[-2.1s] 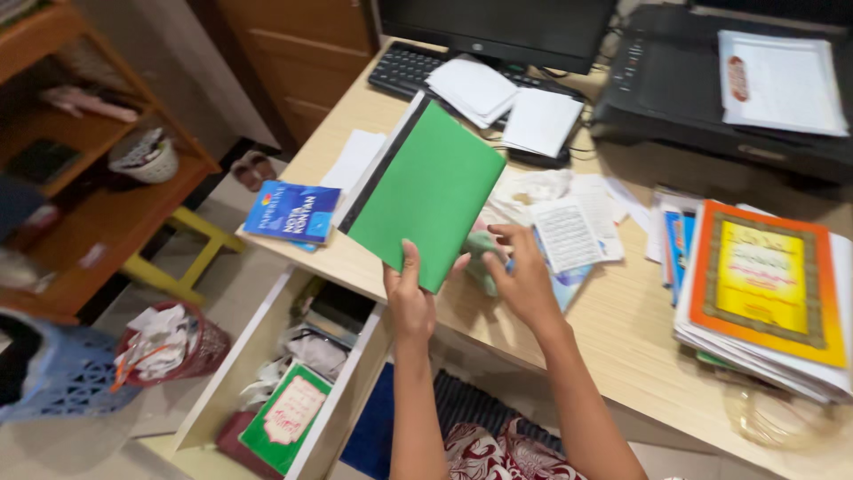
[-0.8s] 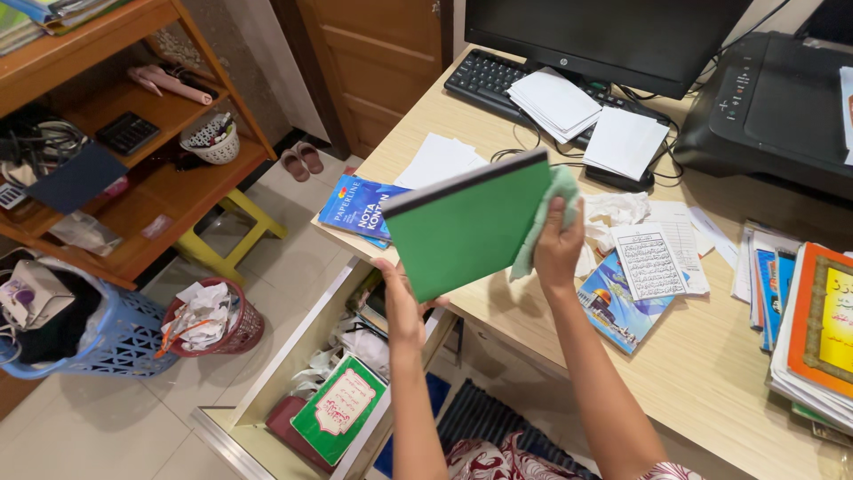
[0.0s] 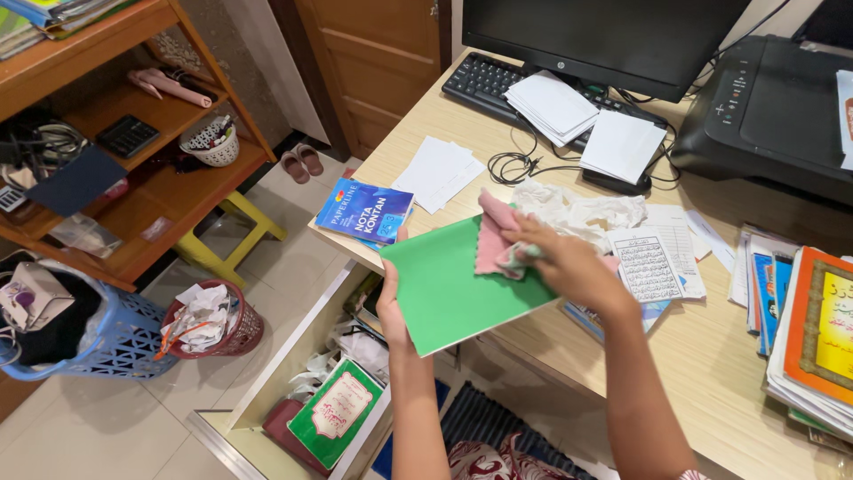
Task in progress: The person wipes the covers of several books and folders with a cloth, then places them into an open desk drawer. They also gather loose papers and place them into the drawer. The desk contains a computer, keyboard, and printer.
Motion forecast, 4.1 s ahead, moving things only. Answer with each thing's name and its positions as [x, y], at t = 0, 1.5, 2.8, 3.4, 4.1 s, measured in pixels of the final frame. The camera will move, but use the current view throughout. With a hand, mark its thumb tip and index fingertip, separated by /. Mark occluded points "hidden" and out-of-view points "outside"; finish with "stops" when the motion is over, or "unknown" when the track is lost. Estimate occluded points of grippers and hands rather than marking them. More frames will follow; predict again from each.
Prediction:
green notebook with black spine: [467, 283] [339, 322] [397, 311] stops
pink and green cloth: [507, 243] [549, 233] stops
orange and yellow book: [825, 324] [825, 324] [825, 324] [825, 324] outside
left hand: [387, 257]/[407, 226] [334, 364]/[330, 322] [383, 312]/[349, 288] [373, 294]/[362, 307] [811, 361]/[783, 316]
right hand: [516, 254]/[501, 231] [358, 322]/[342, 326] [383, 339]/[387, 343] [498, 289]/[491, 265] outside

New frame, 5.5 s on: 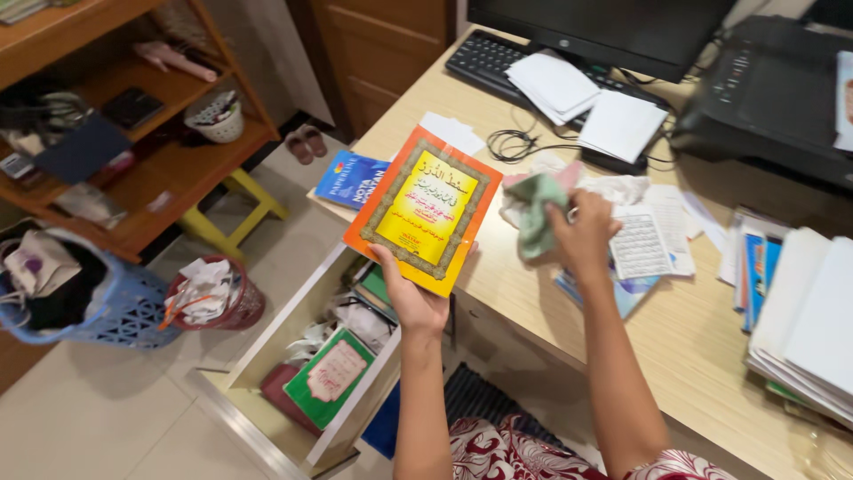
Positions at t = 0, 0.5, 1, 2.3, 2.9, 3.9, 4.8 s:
pink and green cloth: [538, 209] [449, 218] [450, 218] [555, 198] [515, 220] stops
orange and yellow book: [424, 211] [413, 203] [435, 201] [363, 220] [275, 272] [387, 269] [393, 281]
left hand: [371, 247]/[396, 210] [361, 245]/[388, 216] [370, 244]/[403, 218] [326, 247]/[321, 231] [223, 290]/[219, 273] [375, 277]/[367, 260] [366, 263]/[360, 277]
right hand: [542, 209]/[559, 203] [409, 260]/[403, 222] [410, 261]/[391, 219] [559, 179]/[546, 160] [382, 245]/[374, 217] [381, 316]/[373, 277] [381, 318]/[375, 289]

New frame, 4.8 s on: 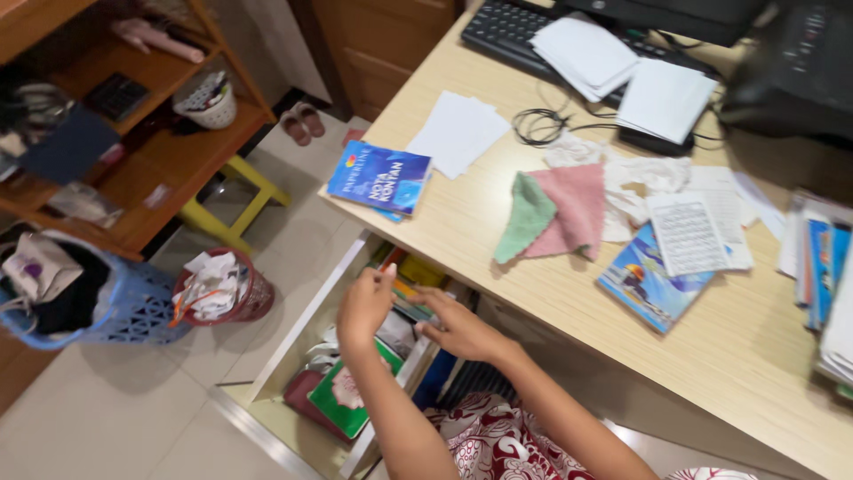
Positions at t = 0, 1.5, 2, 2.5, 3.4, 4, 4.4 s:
pink and green cloth: [553, 213] [553, 213] [553, 213] [553, 213] [553, 213] [569, 208] [596, 152]
thick stack of folded white papers: [840, 320] outside [788, 234] [590, 237] [556, 184] [480, 201] [474, 215]
left hand: [392, 269]/[385, 284] [840, 327]/[828, 271] [671, 258]/[655, 237] [546, 261]/[520, 235] [484, 257]/[479, 226] [426, 248]/[434, 229] [415, 253]/[425, 231]
right hand: [415, 330]/[406, 299] outside [727, 294]/[746, 263] [583, 273]/[592, 247] [537, 241]/[556, 211] [553, 241]/[562, 202] [612, 180]/[611, 190]

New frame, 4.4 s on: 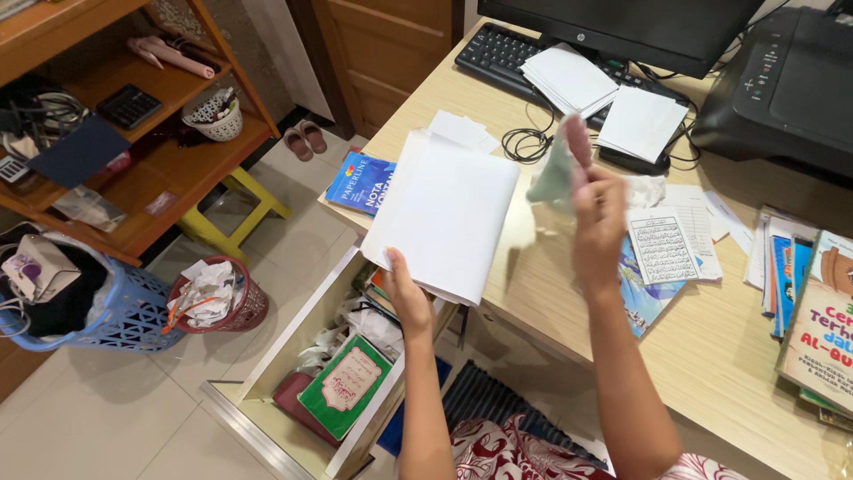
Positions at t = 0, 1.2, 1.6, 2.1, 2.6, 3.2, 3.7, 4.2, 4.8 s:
pink and green cloth: [562, 167] [525, 211] [600, 236] [538, 303] [583, 217] stops
thick stack of folded white papers: [445, 217] [457, 250] [493, 240] [480, 210] [384, 232] [323, 322] [387, 283] [391, 275] [386, 291]
left hand: [391, 252]/[404, 234] [393, 253]/[407, 232] [406, 250]/[419, 235] [405, 249]/[402, 231] [310, 268]/[309, 250] [256, 322]/[264, 314] [365, 288]/[347, 298] [389, 284]/[345, 287] [354, 251]/[351, 270]
right hand: [572, 191]/[572, 201] [521, 198]/[512, 171] [570, 209]/[554, 192] [496, 271]/[475, 255] [594, 198]/[604, 169] [360, 368]/[312, 330] [398, 332]/[383, 293] [402, 324]/[399, 288] [424, 325]/[415, 294]

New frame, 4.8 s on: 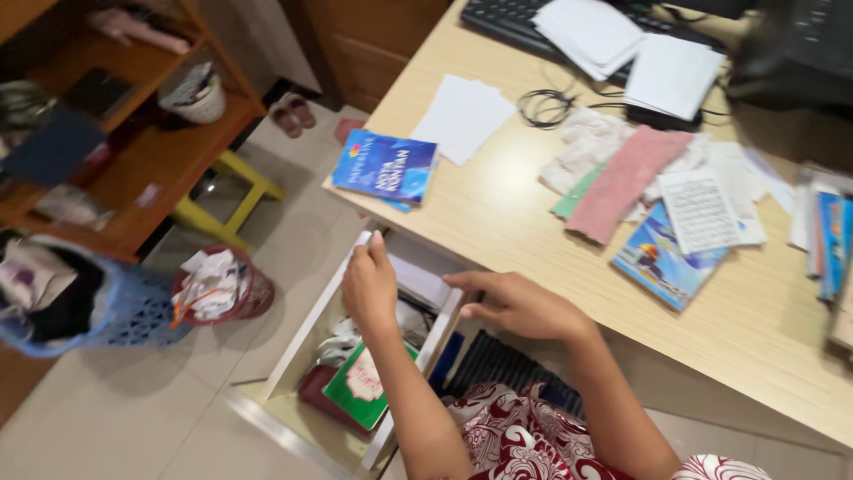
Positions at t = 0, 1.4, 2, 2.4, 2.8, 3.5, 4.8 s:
pink and green cloth: [621, 180] [621, 180] [621, 180] [621, 180] [639, 177] [460, 257] [571, 191]
illustrated '33 Cerita Terhebat' storybook: [842, 313] outside outside [603, 185] [486, 196] [507, 181] [507, 209]
left hand: [377, 237]/[373, 256] outside [738, 241]/[724, 214] [534, 238]/[535, 216] [418, 243]/[438, 207] [430, 248]/[441, 205] [419, 245]/[444, 213]
right hand: [464, 312]/[449, 279] outside [835, 268]/outside [651, 223]/[653, 209] [607, 222]/[621, 219] [467, 264]/[445, 228] [577, 153]/[566, 140]

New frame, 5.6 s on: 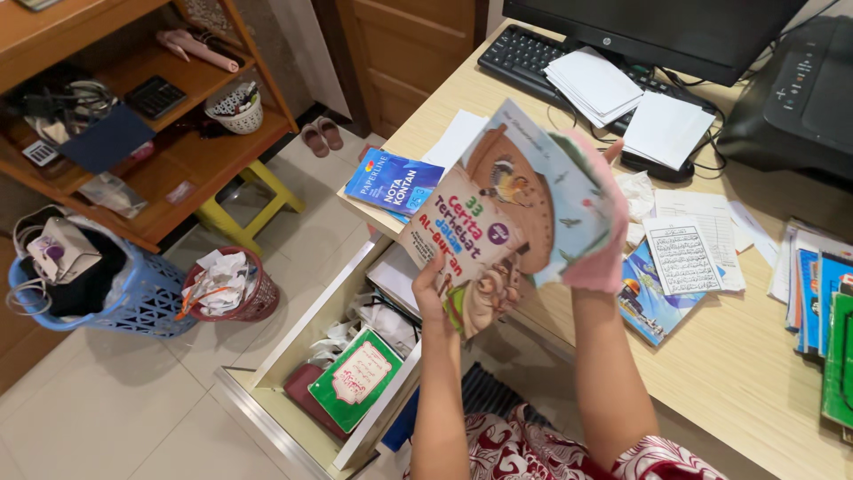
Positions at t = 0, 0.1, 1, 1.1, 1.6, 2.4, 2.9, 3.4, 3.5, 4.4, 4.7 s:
pink and green cloth: [600, 227] [622, 252] [591, 299] [619, 273] [599, 238] stops
illustrated '33 Cerita Terhebat' storybook: [507, 216] [523, 219] [495, 218] [491, 213] [468, 214] [447, 243] [407, 261] [374, 333] [374, 334] [396, 280] [400, 278]
left hand: [437, 250]/[451, 235] [446, 249]/[460, 234] [408, 251]/[433, 221] [401, 251]/[423, 217] [393, 260]/[397, 219] [432, 274]/[420, 241] [370, 285]/[367, 261] [339, 321]/[338, 320] [342, 325]/[339, 322] [370, 296]/[372, 291] [381, 290]/[384, 292]
right hand: [560, 203]/[585, 150] [562, 191]/[571, 157] [554, 274]/[555, 267] [573, 219]/[570, 214] [514, 254]/[540, 219] [487, 306]/[453, 270] [470, 299]/[491, 240] [393, 361]/[416, 319] [397, 361]/[420, 314] [390, 331]/[403, 289] [412, 321]/[411, 285]

